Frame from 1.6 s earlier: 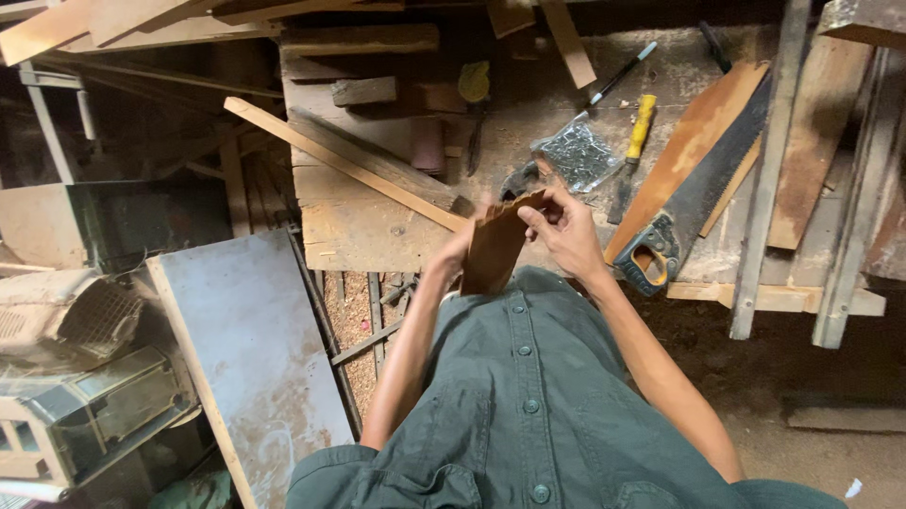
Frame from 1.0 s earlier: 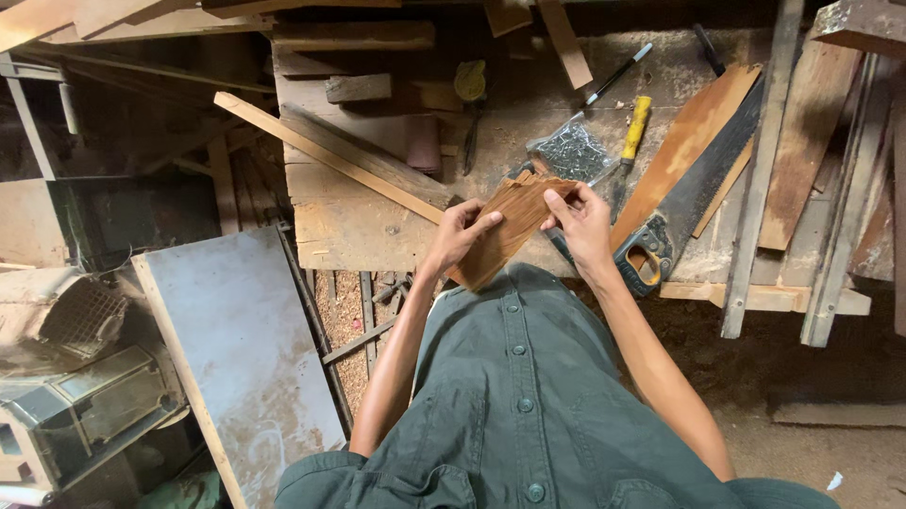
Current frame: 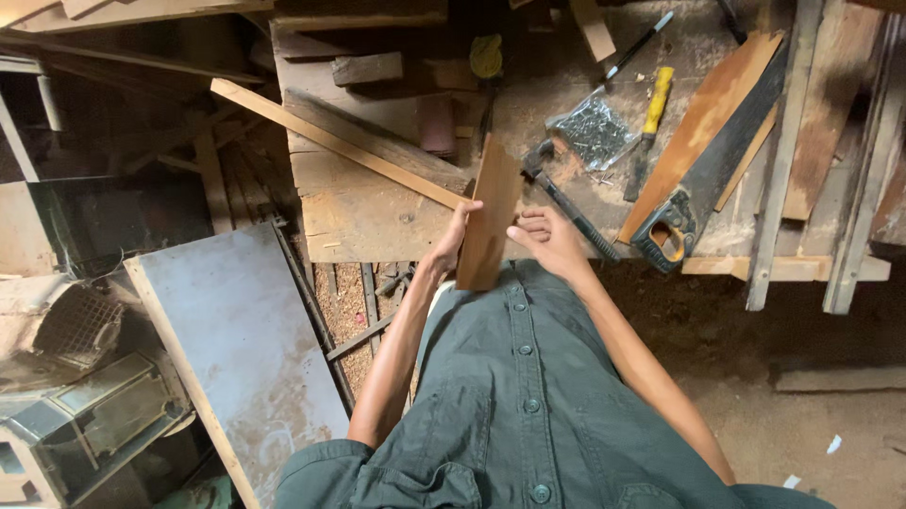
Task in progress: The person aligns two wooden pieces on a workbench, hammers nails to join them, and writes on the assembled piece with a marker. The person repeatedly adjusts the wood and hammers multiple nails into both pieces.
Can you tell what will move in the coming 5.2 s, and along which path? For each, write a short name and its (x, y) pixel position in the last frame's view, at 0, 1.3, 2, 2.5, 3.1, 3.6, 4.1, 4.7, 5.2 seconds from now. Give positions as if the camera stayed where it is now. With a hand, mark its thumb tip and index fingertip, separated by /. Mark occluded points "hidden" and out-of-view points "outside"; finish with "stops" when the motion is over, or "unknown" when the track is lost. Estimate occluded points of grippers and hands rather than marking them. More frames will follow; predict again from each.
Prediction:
short flat wooden board with a jagged end: (490, 212) (566, 236) (565, 230) (524, 229) (516, 220) (513, 221) (511, 218) (513, 231) (574, 252)
long narrow pale wooden strip: (341, 146) (377, 165) (367, 241) (360, 239) (363, 235) (363, 232) (355, 237) (335, 189) (383, 198)
left hand: (478, 205)/(498, 215) (443, 207)/(444, 177) (429, 242)/(427, 226) (438, 239)/(442, 218) (439, 238)/(446, 216) (441, 236)/(446, 216) (493, 227)/(483, 212) (498, 231)/(482, 222) (487, 238)/(483, 213)
right hand: (512, 231)/(519, 217) (571, 265)/(574, 257) (575, 257)/(577, 246) (545, 245)/(548, 231) (536, 233)/(540, 227) (528, 231)/(539, 229) (524, 228)/(536, 226) (519, 250)/(532, 241) (579, 272)/(588, 261)

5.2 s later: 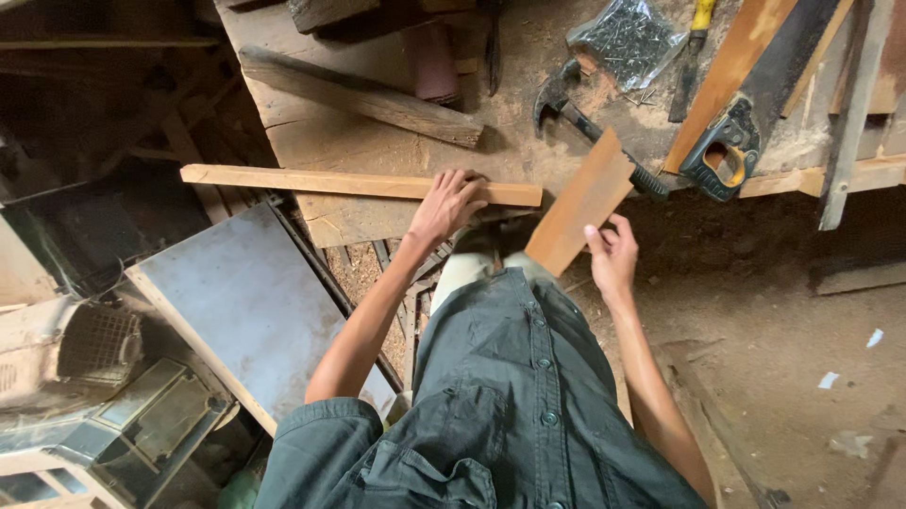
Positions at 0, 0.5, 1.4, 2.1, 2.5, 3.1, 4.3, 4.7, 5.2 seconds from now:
short flat wooden board with a jagged end: (582, 205) (598, 207) (563, 199) (522, 180) stops
left hand: (486, 202)/(478, 174) (482, 205)/(479, 173) (477, 192)/(484, 168) (504, 183)/(486, 164) (506, 191)/(487, 173) stops
right hand: (589, 226)/(597, 213) (603, 232)/(612, 220) (575, 221)/(579, 200) (539, 190)/(550, 174) (538, 190)/(550, 175) (539, 192)/(550, 178) (543, 183)/(554, 179) (641, 94)/(643, 91) (644, 75)/(647, 79)

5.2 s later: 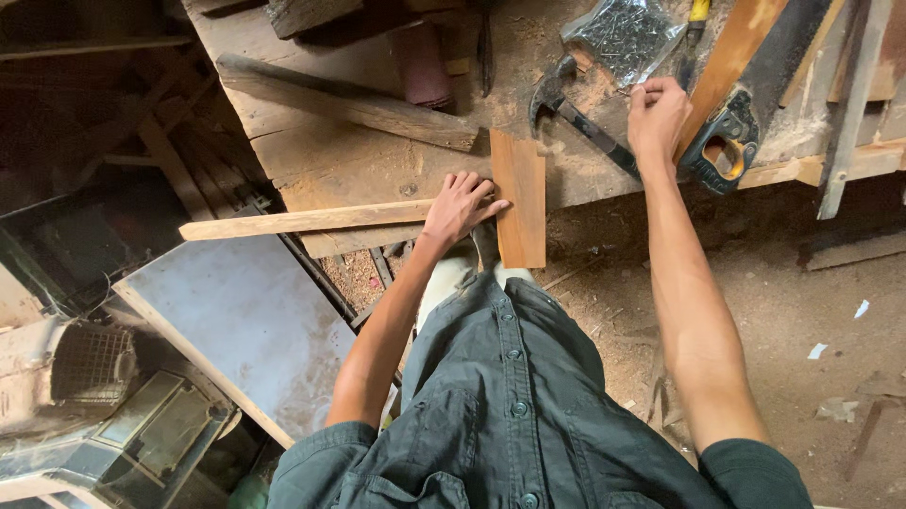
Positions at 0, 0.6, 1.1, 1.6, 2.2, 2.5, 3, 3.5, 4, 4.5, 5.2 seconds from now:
short flat wooden board with a jagged end: (520, 201) (520, 200) (516, 196) (511, 185) (513, 173) (513, 169) (508, 165) stops
long narrow pale wooden strip: (348, 216) (351, 219) (341, 216) (338, 203) (327, 195) (325, 193) (321, 196) (318, 196) stops
small metal nail: hidden hidden (592, 172) (507, 187) (497, 179) (491, 177) (490, 177) (491, 176) (492, 175) (497, 172) (500, 171)
left hand: (502, 207)/(488, 189) (503, 205)/(487, 187) (495, 204)/(492, 183) (492, 198)/(492, 172) (492, 199)/(490, 163) (494, 193)/(491, 161) (495, 190)/(491, 160) stops
right hand: (639, 85)/(642, 89) (636, 85)/(638, 89) (599, 170)/(602, 164) (513, 195)/(514, 185) (501, 183)/(504, 175) (497, 182)/(496, 174) (496, 180)/(493, 172) (495, 179)/(495, 171) (496, 179)/(497, 171) (500, 178)/(501, 170) (504, 175)/(505, 167)

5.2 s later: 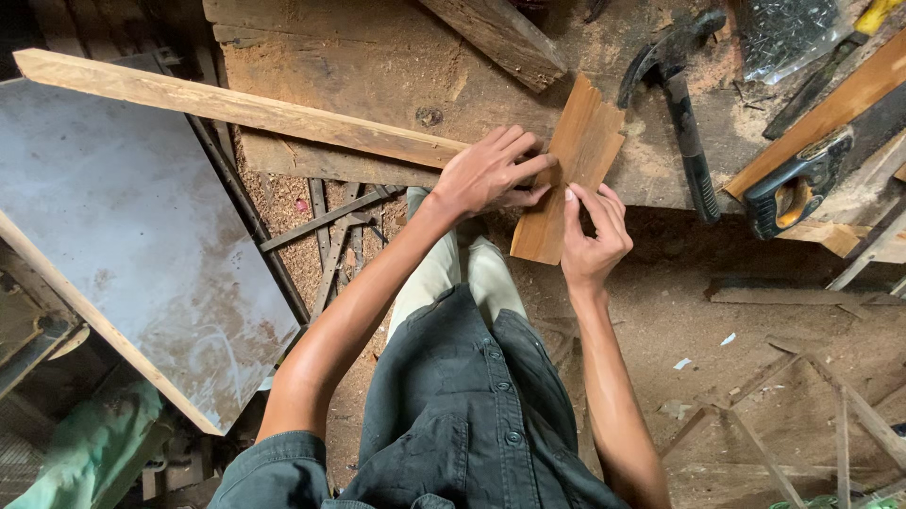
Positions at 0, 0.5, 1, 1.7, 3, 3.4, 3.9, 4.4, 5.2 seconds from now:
long narrow pale wooden strip: (287, 119) (290, 115) (286, 112) (306, 117) stops
claw hammer with a black handle: (682, 120) (682, 120) (682, 120) (682, 120) (600, 283) (583, 285) (581, 282) (574, 275) (581, 285)
left hand: (538, 192)/(550, 156) (537, 191)/(551, 155) (556, 190)/(564, 170) (549, 190)/(557, 177) (548, 190)/(550, 181) (547, 192)/(550, 183) (552, 193)/(569, 169) (553, 191)/(575, 166) (552, 188)/(579, 162)
right hand: (572, 194)/(577, 185) (570, 192)/(575, 183) (569, 190)/(575, 178) (567, 192)/(572, 181) (574, 296)/(576, 325) (560, 305)/(563, 330) (556, 308)/(557, 325) (552, 302)/(557, 324) (552, 299)/(553, 313)

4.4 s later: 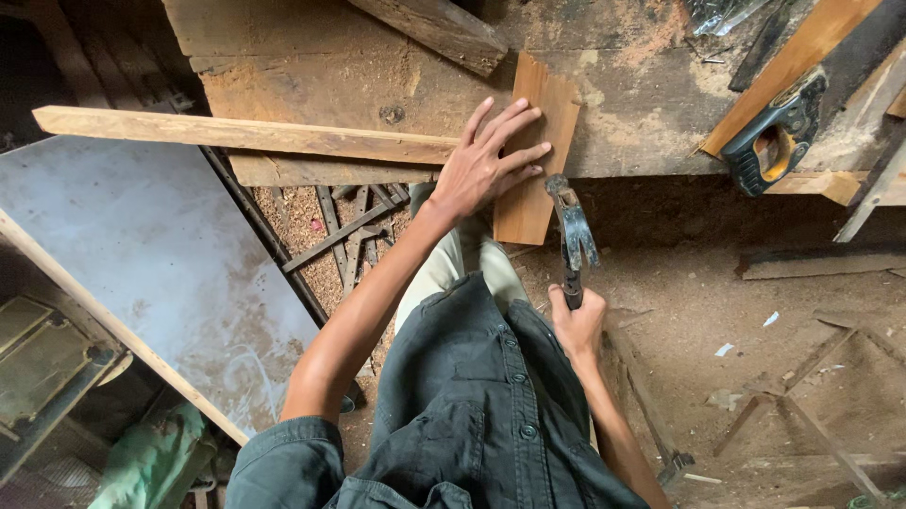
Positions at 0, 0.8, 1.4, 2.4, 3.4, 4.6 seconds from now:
claw hammer with a black handle: (572, 254) (579, 263) (568, 254) (558, 242) (580, 237) (626, 296)
left hand: (536, 173)/(552, 143) (535, 170)/(556, 139) (529, 193)/(547, 128) (526, 190)/(551, 131) (526, 188)/(547, 129) (524, 188)/(544, 125)
right hand: (555, 285)/(563, 307) (554, 281)/(557, 296) (551, 283)/(558, 302) (552, 272)/(556, 292) (564, 269)/(566, 289) (575, 283)/(579, 309)

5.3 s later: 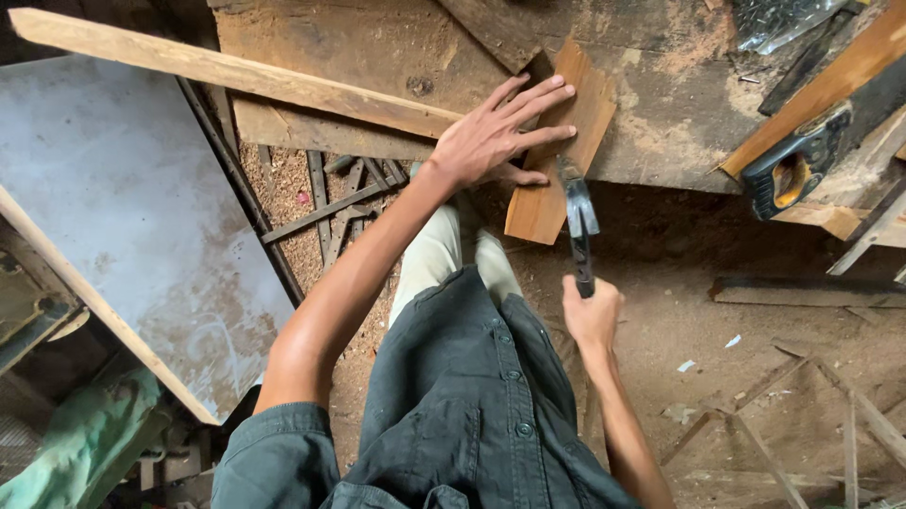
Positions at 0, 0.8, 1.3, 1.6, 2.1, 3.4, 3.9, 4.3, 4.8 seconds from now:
long narrow pale wooden strip: (286, 86) (290, 84) (288, 80) (285, 79) (285, 77) (284, 68) (292, 67) (304, 67) (302, 63)
claw hammer with a black handle: (580, 240) (625, 313) (652, 293) (578, 243) (582, 239) (702, 312) (653, 294) (600, 242) (571, 247)
left hand: (546, 191)/(580, 125) (545, 191)/(578, 125) (546, 190)/(577, 123) (547, 191)/(578, 121) (545, 188)/(573, 119) (543, 190)/(570, 105) (544, 189)/(571, 101) stops
right hand: (569, 281)/(573, 304) (573, 299)/(572, 320) (593, 295)/(590, 317) (570, 280)/(572, 303) (572, 282)/(573, 302) (617, 281)/(612, 304) (599, 287)/(594, 294) (584, 282)/(588, 295) (566, 283)/(569, 304)

